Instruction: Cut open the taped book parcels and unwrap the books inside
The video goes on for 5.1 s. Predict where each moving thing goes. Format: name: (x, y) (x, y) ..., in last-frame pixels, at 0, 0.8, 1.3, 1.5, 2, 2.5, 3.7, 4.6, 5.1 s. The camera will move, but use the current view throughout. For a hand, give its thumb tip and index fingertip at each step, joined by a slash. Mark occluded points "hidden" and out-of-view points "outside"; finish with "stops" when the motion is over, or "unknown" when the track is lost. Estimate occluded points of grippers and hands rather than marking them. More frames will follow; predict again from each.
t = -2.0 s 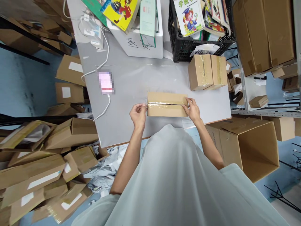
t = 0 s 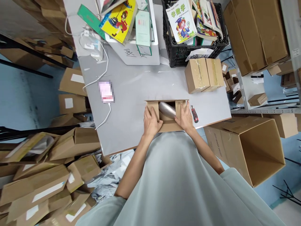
long brown cardboard box: (167, 114) (167, 110) (168, 112) (168, 113) (166, 110) (167, 111) (168, 109) (166, 109) (113, 126)
white foam wrapping sheet: (167, 110) (167, 110) (167, 110) (167, 110) (168, 111) (165, 112) (160, 79) (161, 85) (161, 85)
left hand: (161, 120)/(153, 106) (144, 116)/(142, 106) (163, 113)/(163, 100) (163, 112)/(163, 101) (163, 116)/(163, 104) (161, 116)/(163, 103) (154, 85)/(150, 82) (145, 114)/(148, 114) (96, 144)/(101, 142)
right hand: (176, 116)/(180, 104) (194, 113)/(191, 109) (183, 123)/(181, 114) (183, 127)/(182, 115) (175, 119)/(176, 110) (175, 116)/(173, 115) (165, 81)/(168, 81) (182, 112)/(180, 109) (131, 112)/(133, 108)

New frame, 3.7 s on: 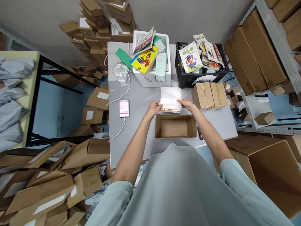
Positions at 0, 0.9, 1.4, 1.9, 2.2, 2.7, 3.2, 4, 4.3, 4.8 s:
long brown cardboard box: (175, 126) (174, 126) (127, 140) (108, 145) (115, 143) stops
cream illustrated paperback book: (170, 102) (170, 104) (170, 104) (170, 104) (170, 104) (170, 104) (172, 119) (172, 130) (172, 129) (165, 131)
white foam wrapping sheet: (170, 99) (170, 103) (170, 103) (170, 103) (170, 103) (170, 103) (172, 118) (171, 128) (172, 126) (174, 125)
left hand: (165, 105)/(162, 102) (155, 130)/(157, 130) (111, 156)/(114, 155) (101, 154)/(84, 150) (154, 120)/(151, 112) (168, 111)/(164, 108) (168, 122)/(167, 124) (167, 131)/(168, 129) (169, 132)/(169, 128) (159, 133)/(160, 131)
right hand: (175, 102)/(177, 101) (189, 129)/(187, 126) (145, 129)/(145, 124) (140, 125)/(144, 122) (174, 114)/(174, 115) (176, 107)/(178, 107) (175, 119)/(177, 120) (179, 130)/(181, 127) (170, 136)/(171, 129) (193, 122)/(195, 122)

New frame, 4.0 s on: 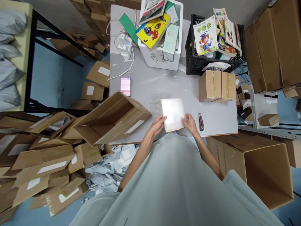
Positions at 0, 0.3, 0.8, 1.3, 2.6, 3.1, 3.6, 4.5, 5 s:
cream illustrated paperback book: (173, 116) (174, 115) (166, 116) (172, 116) (166, 117) (171, 120) (171, 120) (172, 120) (180, 120)
white foam wrapping sheet: (173, 114) (174, 112) (176, 111) (172, 114) (187, 111) (170, 117) (175, 118) (178, 114) (178, 113)
left hand: (168, 117)/(169, 115) (170, 117)/(171, 114) (160, 117)/(161, 115) (164, 117)/(165, 115) (163, 114)/(162, 115) (165, 117)/(166, 117) unknown
right hand: (181, 117)/(183, 115) (171, 122)/(173, 115) (197, 112)/(198, 112) (182, 116)/(179, 115) unknown

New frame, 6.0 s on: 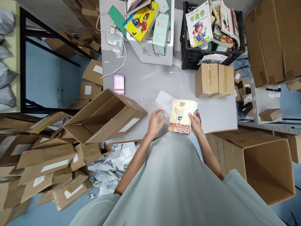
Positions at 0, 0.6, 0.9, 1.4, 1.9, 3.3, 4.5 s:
cream illustrated paperback book: (182, 117) (173, 116) (170, 116) (159, 117) (127, 122) (160, 117) (171, 113)
white foam wrapping sheet: (165, 104) (185, 109) (182, 111) (186, 108) (155, 118) (113, 113) (113, 113)
left hand: (165, 115)/(165, 111) (169, 116)/(174, 116) (166, 117)/(170, 118) (160, 116)/(161, 117) (143, 135)/(135, 115) (156, 123)/(153, 122) (167, 116)/(165, 116)
right hand: (189, 113)/(185, 115) (185, 112)/(179, 111) (178, 117)/(176, 112) (186, 110)/(186, 107) (141, 121)/(145, 115) (166, 122)/(166, 118) (176, 118)/(174, 115)

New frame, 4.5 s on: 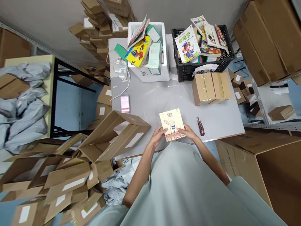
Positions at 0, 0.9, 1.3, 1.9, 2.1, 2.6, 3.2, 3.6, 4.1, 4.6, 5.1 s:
cream illustrated paperback book: (172, 124) (172, 132) (166, 131) (160, 137) (161, 138) (170, 134) (170, 131) (178, 129) (178, 129) (173, 128) (179, 133)
left hand: (168, 128)/(167, 127) (161, 128)/(162, 122) (155, 131)/(157, 126) (146, 138)/(152, 130) (146, 140)/(153, 131) (160, 137)/(161, 128) (170, 136)/(164, 129) (173, 136)/(167, 127) (169, 139)/(170, 132) (173, 137)/(171, 129) (172, 139)/(167, 130)
right hand: (176, 129)/(176, 126) (179, 130)/(176, 130) (175, 130)/(175, 123) (167, 138)/(168, 132) (168, 140)/(168, 135) (178, 137)/(177, 131) (174, 142)/(177, 129) (183, 137)/(181, 132) (185, 139)/(183, 132) (180, 138)/(181, 127) (185, 137)/(182, 132)

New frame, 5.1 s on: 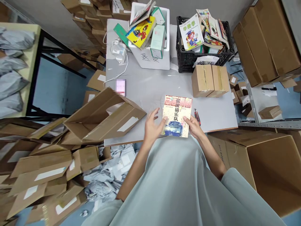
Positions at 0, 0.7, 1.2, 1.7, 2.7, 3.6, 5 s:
cream illustrated paperback book: (177, 116) (177, 117) (176, 124) (176, 119) (177, 117) (176, 116) (174, 117)
left hand: (170, 118)/(165, 111) (170, 123)/(168, 115) (167, 122)/(166, 126) (166, 119)/(164, 118) (168, 118)/(166, 120) (164, 119)/(165, 117) (167, 121)/(167, 119)
right hand: (183, 117)/(180, 115) (185, 120)/(180, 116) (186, 123)/(180, 122) (187, 119)/(183, 114) (188, 117)/(187, 120) (188, 116)/(186, 115) (183, 117)/(178, 114)

